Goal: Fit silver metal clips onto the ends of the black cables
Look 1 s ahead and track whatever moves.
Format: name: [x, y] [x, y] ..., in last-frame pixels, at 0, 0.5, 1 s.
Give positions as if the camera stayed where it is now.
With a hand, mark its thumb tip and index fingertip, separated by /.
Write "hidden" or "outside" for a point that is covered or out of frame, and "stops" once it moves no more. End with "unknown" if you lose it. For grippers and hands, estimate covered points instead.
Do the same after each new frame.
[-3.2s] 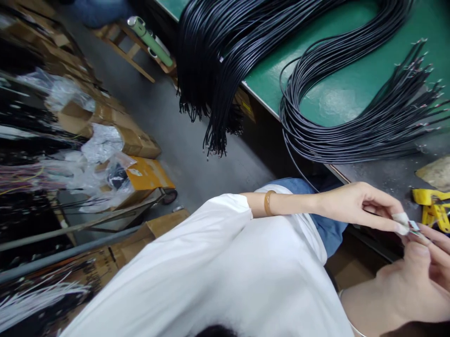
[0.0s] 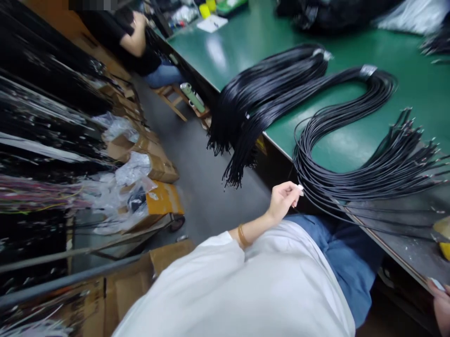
left hand: [301, 186]/[299, 196] [312, 199]/[317, 204] [369, 233]/[364, 248]

